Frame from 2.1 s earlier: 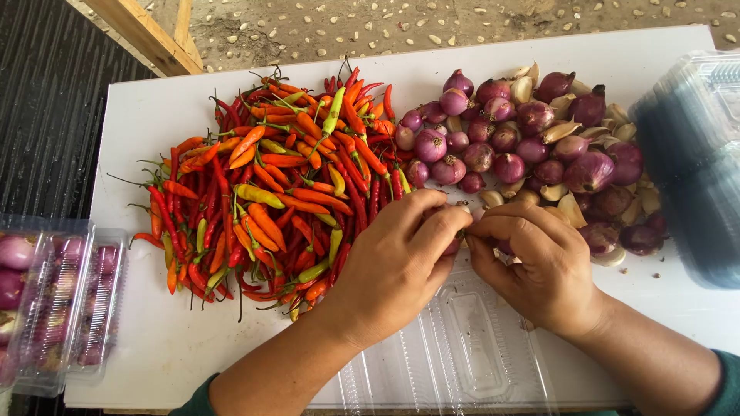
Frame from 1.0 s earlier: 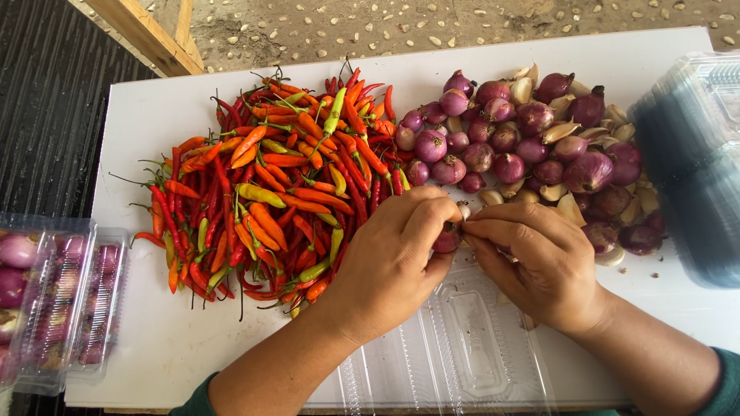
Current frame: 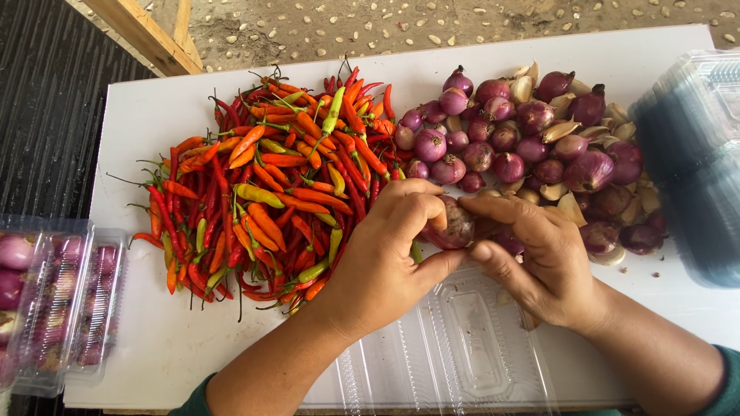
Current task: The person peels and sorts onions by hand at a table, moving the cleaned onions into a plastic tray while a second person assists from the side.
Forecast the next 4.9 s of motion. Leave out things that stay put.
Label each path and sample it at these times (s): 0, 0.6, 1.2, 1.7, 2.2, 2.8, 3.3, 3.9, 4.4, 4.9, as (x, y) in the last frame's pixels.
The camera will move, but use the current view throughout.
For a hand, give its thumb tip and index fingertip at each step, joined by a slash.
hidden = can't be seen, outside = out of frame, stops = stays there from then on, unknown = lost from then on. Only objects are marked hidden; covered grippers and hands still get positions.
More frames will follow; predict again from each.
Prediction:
small red onion: (449, 224) (445, 232) (476, 225) (463, 229) (467, 222) (483, 224) (470, 220) (479, 236) (505, 202) (504, 204)
left hand: (459, 253)/(441, 226) (454, 260)/(434, 215) (455, 227)/(462, 214) (441, 218)/(430, 230) (445, 218)/(440, 228) (419, 216)/(416, 214) (465, 240)/(453, 173) (436, 218)/(435, 214) (407, 196)/(419, 191) (407, 225)/(411, 224)
right hand: (477, 253)/(469, 201) (469, 267)/(456, 205) (477, 250)/(466, 196) (467, 252)/(459, 206) (471, 249)/(463, 200) (513, 241)/(486, 200) (477, 250)/(499, 202) (484, 265)/(492, 219) (511, 225)/(528, 184) (511, 229)/(526, 188)

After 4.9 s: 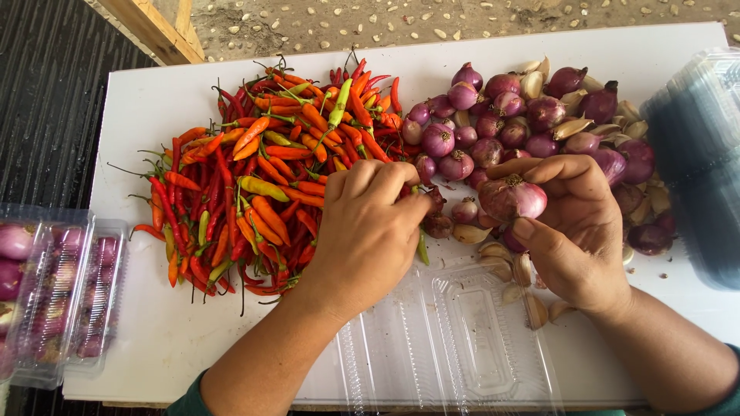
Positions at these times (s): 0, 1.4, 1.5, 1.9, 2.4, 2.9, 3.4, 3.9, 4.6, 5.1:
small red onion: (512, 200) (479, 222) (478, 219) (480, 221) (471, 227) (473, 225) (473, 230) (481, 223) (483, 225) (487, 219)
left hand: (412, 220)/(416, 220) (487, 246)/(473, 202) (476, 243)/(477, 200) (481, 245)/(476, 200) (457, 243)/(469, 207) (479, 252)/(472, 204) (484, 261)/(474, 204) (475, 243)/(468, 228) (476, 244)/(464, 227) (466, 237)/(469, 222)
right hand: (519, 225)/(535, 184) (518, 221)/(486, 187) (507, 222)/(489, 190) (502, 231)/(488, 201) (488, 242)/(481, 213) (496, 226)/(482, 204) (505, 221)/(487, 207) (501, 220)/(482, 205) (493, 230)/(487, 209) (504, 221)/(496, 200)

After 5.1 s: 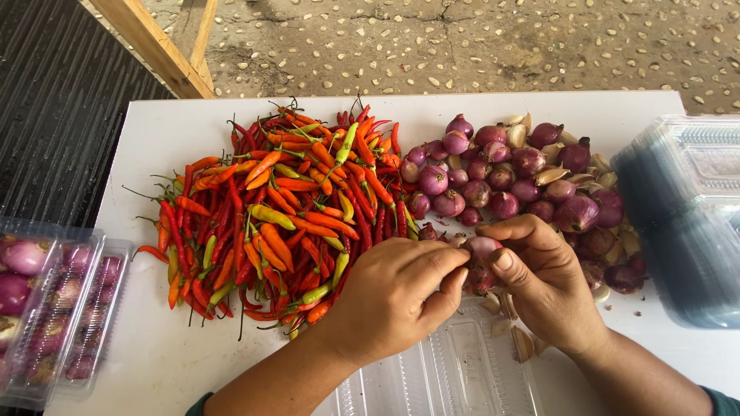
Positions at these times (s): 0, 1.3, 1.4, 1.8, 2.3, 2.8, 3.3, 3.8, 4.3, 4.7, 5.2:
small red onion: (481, 254) (484, 253) (484, 251) (484, 252) (479, 245) (468, 256) (468, 263) (469, 264) (469, 268) (477, 250) (473, 249)
left hand: (463, 269)/(466, 256) (425, 242)/(444, 214) (434, 246)/(449, 205) (438, 239)/(446, 231) (420, 229)/(442, 210) (453, 272)/(449, 252) (444, 273)/(447, 257) (440, 266)/(447, 261) (441, 268)/(443, 267) (458, 265)/(458, 255) (458, 263)/(451, 246)
right hand: (495, 256)/(488, 237) (515, 240)/(487, 222) (512, 238)/(489, 220) (514, 242)/(485, 226) (514, 238)/(486, 218) (486, 260)/(474, 240) (487, 260)/(474, 243) (488, 261)/(474, 244) (486, 269)/(475, 251) (499, 248)/(490, 227) (493, 263)/(490, 239)

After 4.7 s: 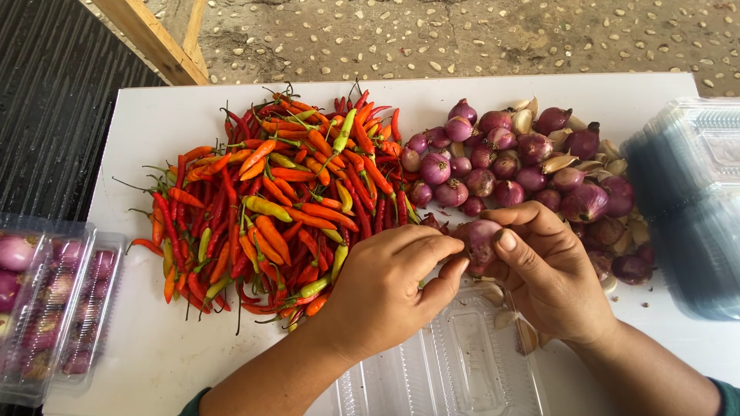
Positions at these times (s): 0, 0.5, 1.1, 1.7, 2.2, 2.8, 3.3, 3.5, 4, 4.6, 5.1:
small red onion: (481, 242) (477, 241) (481, 242) (478, 245) (487, 240) (499, 245) (493, 235) (487, 231) (477, 240) (491, 231) (490, 234)
left hand: (461, 258)/(462, 248) (461, 257)/(455, 238) (465, 262)/(462, 238) (449, 262)/(442, 257) (467, 259)/(456, 207) (430, 224)/(424, 226) (423, 221)/(443, 194) (435, 224)/(437, 220) (480, 269)/(461, 227) (465, 248)/(468, 205) (474, 256)/(476, 213)
right hand: (504, 239)/(495, 218) (498, 255)/(494, 231) (503, 256)/(503, 229) (494, 267)/(503, 237) (521, 237)/(500, 213) (532, 249)/(495, 213) (522, 236)/(501, 209) (517, 233)/(500, 208) (495, 268)/(491, 226) (517, 243)/(510, 213) (509, 261)/(516, 242)

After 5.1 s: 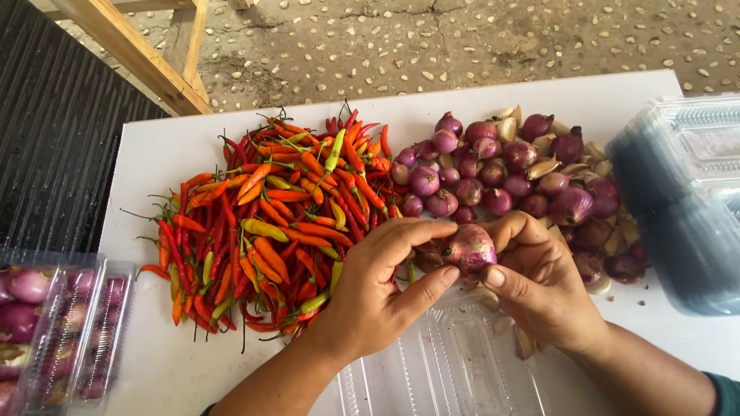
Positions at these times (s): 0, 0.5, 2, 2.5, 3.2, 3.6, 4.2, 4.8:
small red onion: (469, 248) (449, 259) (447, 276) (440, 265) (445, 271) (439, 258) stops
left hand: (453, 271)/(453, 230) (450, 290)/(462, 226) (449, 304)/(468, 248) (445, 287)/(448, 237) (454, 298)/(457, 244) (439, 286)/(455, 232) (450, 287)/(461, 238) (463, 282)/(456, 248)
right hand: (489, 273)/(497, 254) (490, 267)/(494, 253) (487, 266)/(493, 260) (472, 263)/(472, 252) (499, 254)/(498, 257) (498, 247)/(485, 231) (470, 260)/(476, 253) (477, 260)/(474, 258)

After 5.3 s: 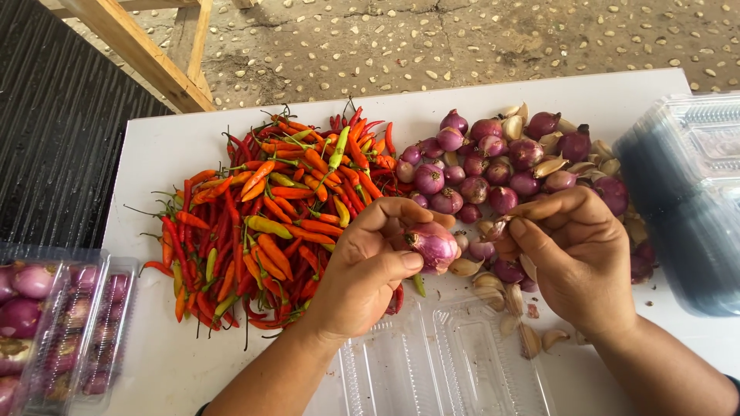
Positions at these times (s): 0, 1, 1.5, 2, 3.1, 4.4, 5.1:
small red onion: (431, 246) (440, 255) (434, 252) (442, 255) (440, 250) (442, 256) (446, 260)
left hand: (416, 259)/(425, 222) (449, 279)/(427, 244) (434, 275)/(414, 237) (451, 279)/(429, 245) (431, 271)/(420, 234) (462, 285)/(462, 237) (468, 289)/(463, 250)
right hand: (518, 225)/(528, 218) (477, 264)/(471, 247) (495, 230)/(513, 230) (473, 267)/(475, 252) (495, 235)/(494, 227) (468, 283)/(468, 257) (480, 283)/(482, 247)

